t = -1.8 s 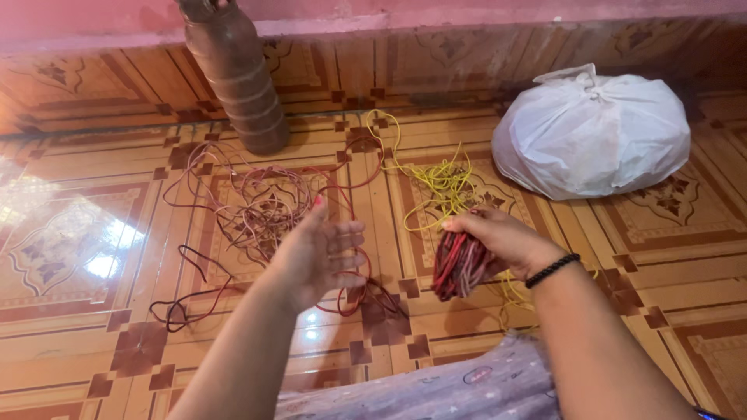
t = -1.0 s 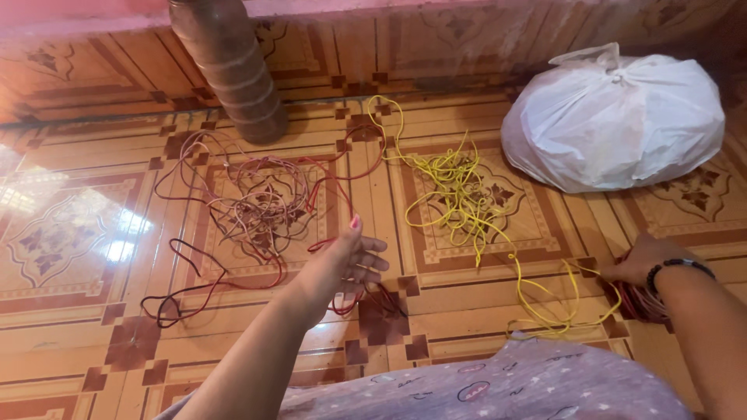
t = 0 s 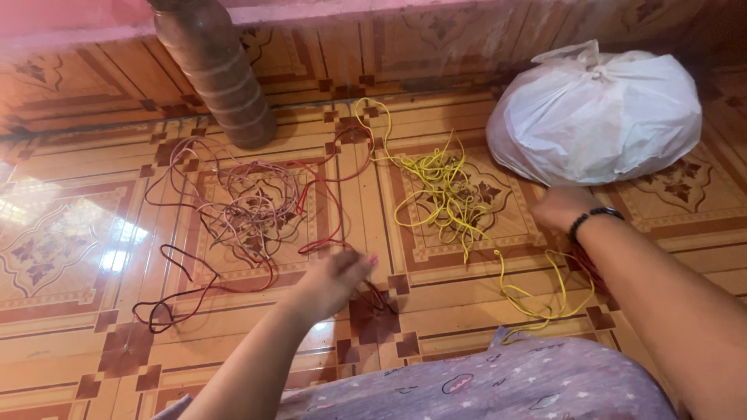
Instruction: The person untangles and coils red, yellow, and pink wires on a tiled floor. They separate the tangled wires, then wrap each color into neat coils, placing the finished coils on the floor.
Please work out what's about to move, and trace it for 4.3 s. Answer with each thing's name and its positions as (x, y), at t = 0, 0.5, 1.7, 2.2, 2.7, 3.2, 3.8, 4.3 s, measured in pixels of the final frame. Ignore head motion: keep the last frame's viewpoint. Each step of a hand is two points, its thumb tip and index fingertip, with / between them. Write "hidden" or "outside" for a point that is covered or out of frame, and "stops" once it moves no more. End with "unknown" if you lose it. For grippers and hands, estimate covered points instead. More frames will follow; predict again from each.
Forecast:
red wire: (368, 292) (341, 293) (341, 253) (351, 235) (365, 219) (358, 217) stops
left hand: (374, 261)/(361, 265) (320, 310)/(309, 301) (310, 228)/(318, 194) (316, 245)/(325, 214) (315, 227)/(333, 248) (295, 215)/(287, 227) (269, 206)/(245, 217) (237, 203)/(237, 223)
right hand: (528, 207)/(550, 210) (485, 270)/(505, 268) (362, 233)/(364, 223) (383, 217)/(382, 212) (423, 183)/(423, 176) (486, 161)/(470, 180) (527, 130)/(515, 155) (501, 154)/(512, 162)

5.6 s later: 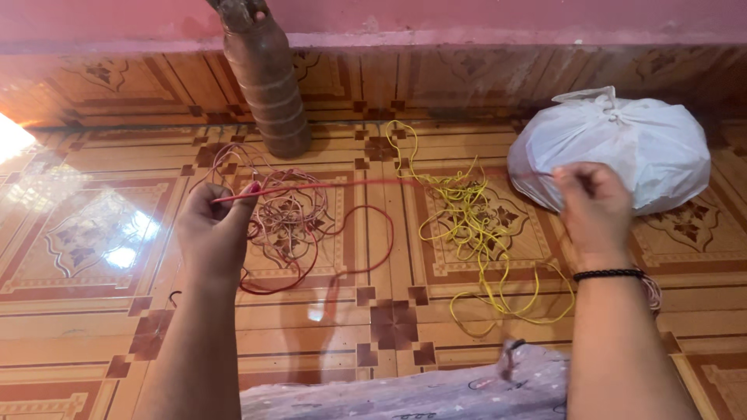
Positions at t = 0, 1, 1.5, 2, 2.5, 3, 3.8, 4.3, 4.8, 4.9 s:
red wire: (368, 183) (483, 259) (407, 278) (412, 267) (363, 279) (347, 262) (421, 277) (390, 270) (341, 262) (343, 262)
left hand: (253, 192)/(235, 205) (428, 319)/(417, 306) (396, 238)/(387, 272) (393, 247)/(414, 280) (297, 179)/(313, 201) (271, 176)/(292, 186) (400, 250)/(399, 292) (370, 230)/(355, 267) (259, 178)/(292, 189) (256, 180)/(291, 178)
right hand: (559, 172)/(566, 170) (551, 180)/(551, 143) (426, 238)/(411, 205) (449, 200)/(441, 184) (365, 268)/(363, 268) (372, 276)/(346, 254) (423, 212)/(429, 201) (391, 231)/(380, 243) (350, 295)/(347, 311) (366, 291)/(368, 304)

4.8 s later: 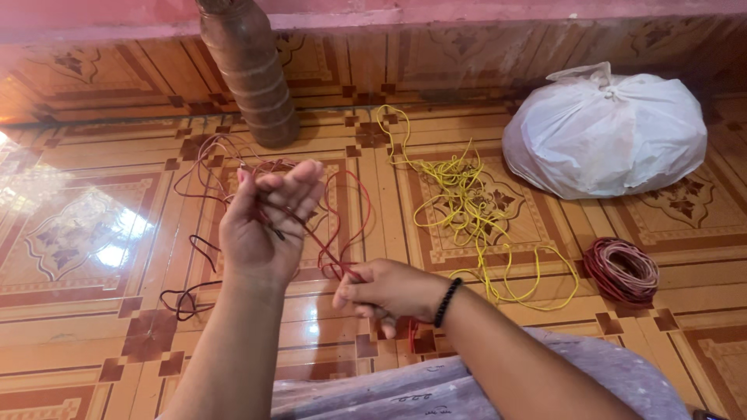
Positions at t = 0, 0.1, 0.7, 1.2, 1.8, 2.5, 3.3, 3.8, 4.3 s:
red wire: (333, 257) (335, 257) (374, 253) (353, 245) (339, 236) (345, 251) (391, 266) (311, 237) (302, 224)
left hand: (242, 174)/(277, 184) (240, 175)/(277, 171) (353, 226)/(346, 249) (327, 184)/(361, 263) (239, 172)/(261, 174) (292, 187)/(304, 189) (395, 245)/(381, 286) (282, 177)/(315, 216) (244, 178)/(304, 180)
right hand: (344, 290)/(341, 306) (360, 285)/(363, 298) (397, 203)/(406, 199) (381, 212)/(383, 210) (365, 268)/(367, 275) (387, 263)/(382, 256) (388, 211)/(381, 190) (340, 256)/(329, 254) (372, 281)/(379, 279)

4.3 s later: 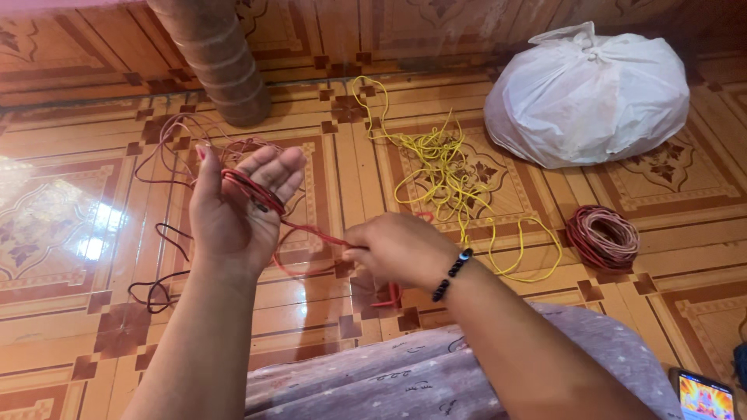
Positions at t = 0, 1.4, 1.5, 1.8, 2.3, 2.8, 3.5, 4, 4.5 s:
red wire: (268, 201) (361, 243) (360, 242) (341, 255) (249, 189) (194, 185) (330, 227) (317, 233) (227, 179)
left hand: (201, 153)/(268, 155) (366, 274)/(357, 298) (365, 274)/(359, 302) (346, 274)/(340, 308) (206, 133)/(237, 173) (114, 147)/(166, 132) (319, 176)/(352, 235) (251, 151)/(355, 259) (109, 149)/(216, 137)
right hand: (346, 257)/(354, 255) (421, 140)/(420, 136) (420, 139)/(418, 135) (405, 160)/(401, 154) (353, 192)/(353, 193) (310, 239)/(328, 251) (347, 206)/(362, 193) (357, 175)/(357, 179) (319, 237)/(323, 229)

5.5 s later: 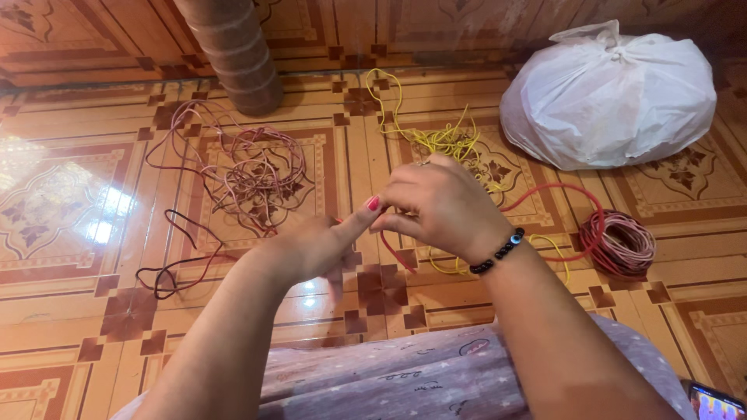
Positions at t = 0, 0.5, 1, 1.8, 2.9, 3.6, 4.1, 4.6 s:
red wire: (383, 233) (359, 238) (283, 193) (201, 178) (396, 260) (247, 187) (227, 168) (272, 189)
left hand: (380, 202)/(344, 265) (376, 254)/(359, 296) (243, 126)/(290, 182) (144, 127)/(211, 136) (418, 271)/(381, 318) (109, 126)/(261, 195) (99, 124)/(250, 122) (240, 132)/(295, 156)
right hand: (374, 231)/(387, 209) (383, 232)/(402, 213) (353, 237)/(345, 232) (434, 262)/(412, 269) (652, 83)/(633, 50) (365, 204)/(357, 189) (353, 230)/(347, 218) (425, 199)/(425, 232)

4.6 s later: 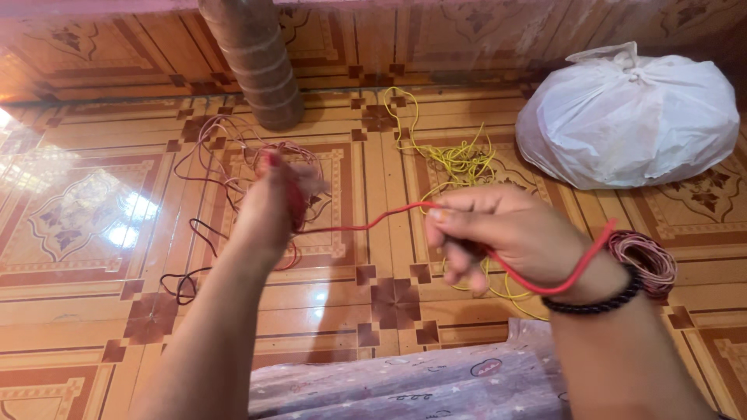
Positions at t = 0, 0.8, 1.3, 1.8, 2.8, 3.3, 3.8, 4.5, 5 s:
red wire: (293, 201) (365, 283) (291, 207) (343, 206) (373, 266) (345, 270) (340, 281) stops
left hand: (264, 146)/(315, 168) (331, 198)/(396, 343) (171, 141)/(325, 192) (339, 210)/(383, 191) (398, 249)/(389, 288) (373, 237)/(368, 270) (366, 267)/(358, 283) (363, 277)/(365, 304) (384, 245)/(391, 302)
right hand: (443, 214)/(442, 247) (417, 187)/(428, 186) (349, 246)/(353, 237) (359, 258)/(360, 286) (412, 248)/(415, 233) (380, 251)/(343, 216) (360, 288)/(337, 231) (365, 279)/(346, 240) (382, 263)/(352, 235)

